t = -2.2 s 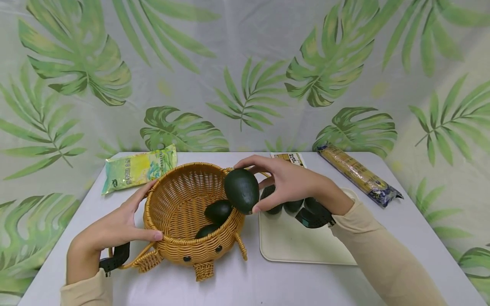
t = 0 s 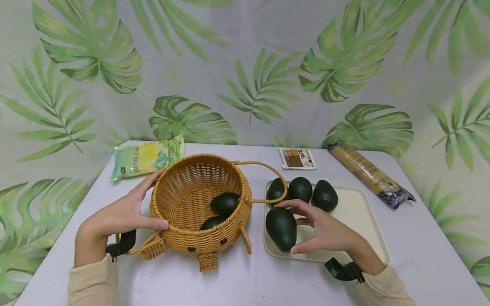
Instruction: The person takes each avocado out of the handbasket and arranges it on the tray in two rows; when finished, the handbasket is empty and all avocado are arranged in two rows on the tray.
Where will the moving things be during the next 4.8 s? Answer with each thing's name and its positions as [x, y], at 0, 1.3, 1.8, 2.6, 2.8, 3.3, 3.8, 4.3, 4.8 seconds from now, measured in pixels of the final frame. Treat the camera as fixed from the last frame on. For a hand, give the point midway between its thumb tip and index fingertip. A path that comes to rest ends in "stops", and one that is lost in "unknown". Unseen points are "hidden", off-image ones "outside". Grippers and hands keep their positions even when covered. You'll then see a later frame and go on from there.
right hand: [287, 224] [279, 226] [280, 226] [280, 226] [281, 226] [283, 224] [262, 204] [212, 190] [194, 196]

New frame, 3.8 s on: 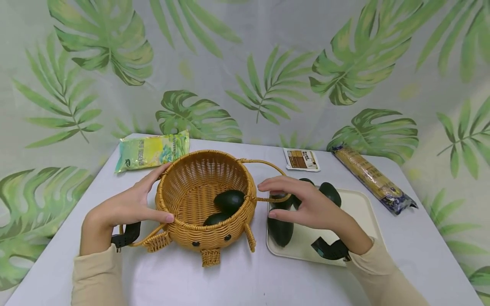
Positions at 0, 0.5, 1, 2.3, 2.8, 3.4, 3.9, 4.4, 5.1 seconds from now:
dark green avocado: [217, 220] [217, 220] [217, 220] [195, 222] [183, 206] [183, 206] [186, 209] stops
dark green avocado: [230, 201] [230, 201] [230, 201] [230, 213] [208, 218] [203, 218] [210, 219] stops
right hand: [268, 203] [219, 187] [200, 192] [211, 212] [211, 217] [204, 215] [196, 204] [199, 192] [186, 201]

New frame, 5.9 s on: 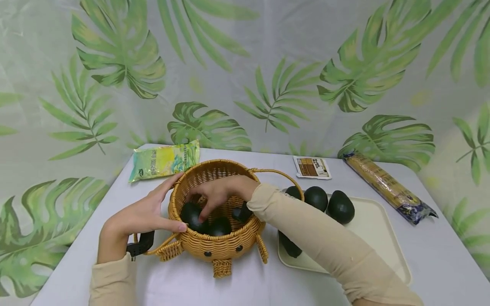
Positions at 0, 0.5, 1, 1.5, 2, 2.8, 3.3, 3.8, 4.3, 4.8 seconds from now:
dark green avocado: [193, 216] [193, 215] [196, 213] [196, 212] [200, 211] [202, 210] [202, 210] [198, 208] [203, 201] [213, 197]
right hand: [196, 210] [198, 209] [199, 206] [199, 207] [202, 207] [206, 208] [206, 207] [201, 204] [206, 197] [217, 193]

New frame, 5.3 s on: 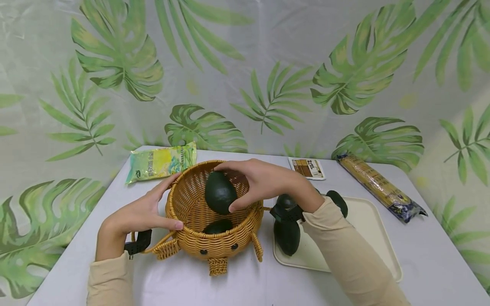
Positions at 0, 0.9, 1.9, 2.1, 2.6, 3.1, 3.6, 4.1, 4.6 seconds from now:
dark green avocado: [220, 193] [252, 193] [292, 199] [296, 201] [308, 210] [317, 221] [317, 232] [317, 236] [316, 237]
right hand: [225, 189] [256, 191] [294, 197] [300, 199] [313, 208] [321, 217] [322, 229] [321, 233] [321, 234]

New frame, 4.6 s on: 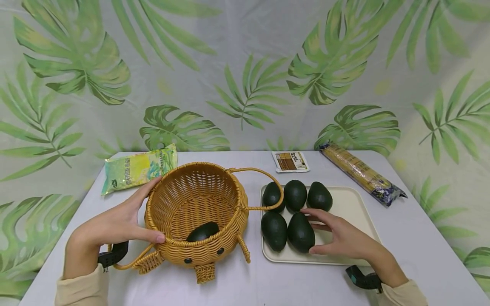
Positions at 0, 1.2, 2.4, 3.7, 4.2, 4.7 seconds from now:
dark green avocado: [301, 233] [298, 246] stops
right hand: [307, 228] [288, 199] [187, 200] [176, 219] [184, 227] [181, 221]

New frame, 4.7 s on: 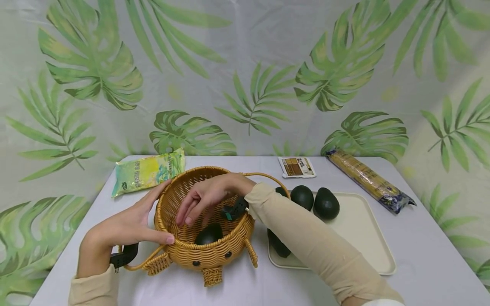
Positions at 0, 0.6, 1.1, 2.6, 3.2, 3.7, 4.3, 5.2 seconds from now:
dark green avocado: [209, 235] [198, 237] [204, 234] [200, 231] [192, 220] [195, 214] [208, 204] [236, 194]
right hand: [188, 223] [192, 226] [199, 231] [197, 226] [190, 214] [194, 208] [208, 196] [239, 186]

